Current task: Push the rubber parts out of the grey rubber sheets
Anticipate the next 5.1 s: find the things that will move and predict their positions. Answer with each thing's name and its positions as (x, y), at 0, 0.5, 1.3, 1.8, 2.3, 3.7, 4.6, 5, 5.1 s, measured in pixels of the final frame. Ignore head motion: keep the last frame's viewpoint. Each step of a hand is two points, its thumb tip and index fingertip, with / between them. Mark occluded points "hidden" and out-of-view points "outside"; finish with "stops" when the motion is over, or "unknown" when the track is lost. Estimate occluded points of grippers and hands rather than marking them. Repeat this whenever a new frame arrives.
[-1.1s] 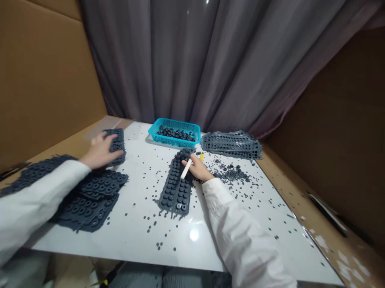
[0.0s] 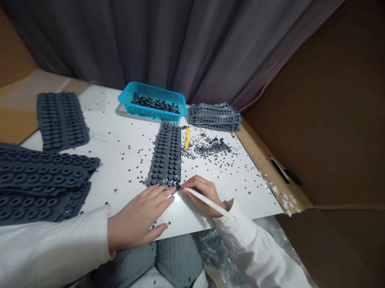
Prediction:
thin white stick tool: (208, 202) (204, 204) (201, 205) (210, 194) (205, 202) (207, 178) (206, 173) (205, 166) (207, 167)
right hand: (186, 190)/(182, 188) (184, 191)/(181, 188) (183, 191)/(179, 187) (187, 187)/(182, 183) (183, 187)/(176, 183) (185, 173)/(182, 172) (185, 169)/(182, 168) (187, 159)/(183, 157) (187, 159)/(183, 158)

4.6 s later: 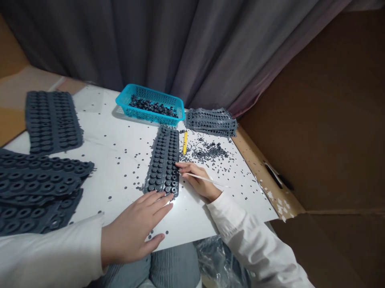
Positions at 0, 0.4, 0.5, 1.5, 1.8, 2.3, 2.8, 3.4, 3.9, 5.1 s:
thin white stick tool: (205, 179) (204, 172) (206, 173) (198, 169) (198, 160) (198, 154) (197, 162) (198, 160) (196, 155) (197, 154)
right hand: (184, 175)/(180, 174) (186, 164)/(181, 163) (186, 164)/(182, 163) (183, 157)/(179, 157) (183, 158)/(180, 157) (186, 151)/(183, 150) (181, 158)/(178, 158) (182, 159)/(180, 158) (184, 151)/(181, 150) (183, 146)/(179, 146)

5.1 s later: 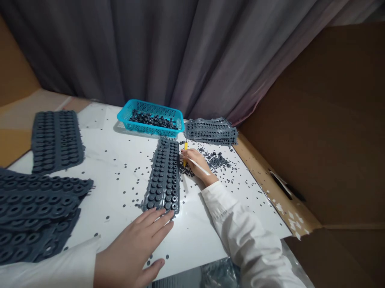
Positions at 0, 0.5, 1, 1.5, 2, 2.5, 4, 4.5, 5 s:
thin white stick tool: (197, 166) (198, 163) (194, 166) (199, 160) (194, 158) (194, 155) (199, 150) (193, 154) (195, 151)
left hand: (154, 255)/(176, 226) (155, 256)/(175, 227) (155, 255)/(175, 227) (157, 254)/(178, 226) (155, 255)/(178, 226) (155, 255)/(177, 226) (154, 245)/(173, 226) (153, 240)/(173, 226) (154, 239)/(173, 226)
right hand: (183, 158)/(179, 159) (181, 161)/(180, 163) (182, 156)/(179, 155) (182, 158)/(179, 158) (180, 152)/(177, 151) (182, 154)/(182, 155) (186, 144)/(184, 145) (183, 146)/(182, 147) (181, 146)/(180, 146)

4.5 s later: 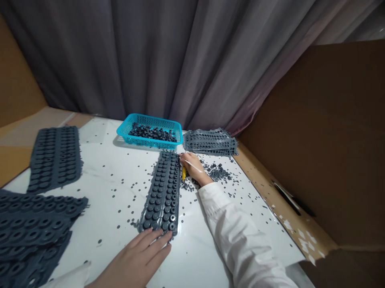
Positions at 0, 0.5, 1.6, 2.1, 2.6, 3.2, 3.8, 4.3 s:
thin white stick tool: (192, 166) (194, 163) (208, 250) (203, 267) (208, 275) (206, 240) (202, 249) (205, 242)
left hand: (149, 266)/(171, 249) (150, 265)/(171, 249) outside/(173, 250) stops
right hand: (182, 159)/(181, 160) (180, 158)/(179, 158) (178, 245)/(178, 245) (173, 239)/(171, 240) (174, 241)/(172, 243) (177, 239)/(175, 234) (175, 230)/(173, 229) (175, 241)/(172, 234)

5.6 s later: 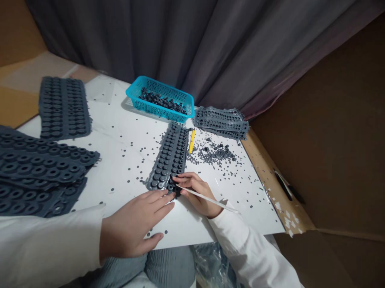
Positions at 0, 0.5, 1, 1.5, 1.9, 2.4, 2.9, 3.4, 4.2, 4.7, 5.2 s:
thin white stick tool: (208, 199) (204, 217) (218, 182) (209, 195) (205, 214) (210, 192) (203, 218) (211, 187) (209, 179) (205, 183) (212, 172)
right hand: (182, 192)/(179, 189) (178, 189)/(174, 189) (192, 173)/(188, 172) (183, 190)/(180, 188) (180, 188)/(175, 188) (183, 189)/(180, 188) (179, 187)/(176, 189) (186, 181)/(183, 179) (194, 166)/(190, 164) (184, 177)/(180, 175) (193, 161)/(189, 158)

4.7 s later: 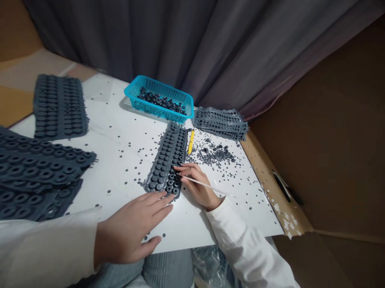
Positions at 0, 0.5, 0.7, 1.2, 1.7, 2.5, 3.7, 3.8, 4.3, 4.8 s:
thin white stick tool: (205, 185) (211, 174) (207, 178) (204, 181) (205, 171) (200, 180) (212, 164) (203, 166) (202, 175) (210, 156)
right hand: (183, 178)/(179, 177) (192, 162)/(188, 160) (183, 171)/(181, 171) (182, 173)/(180, 172) (188, 159)/(184, 157) (183, 164)/(177, 161) (191, 156)/(188, 155) (185, 160)/(183, 160) (182, 161)/(178, 159) (193, 149)/(190, 148)

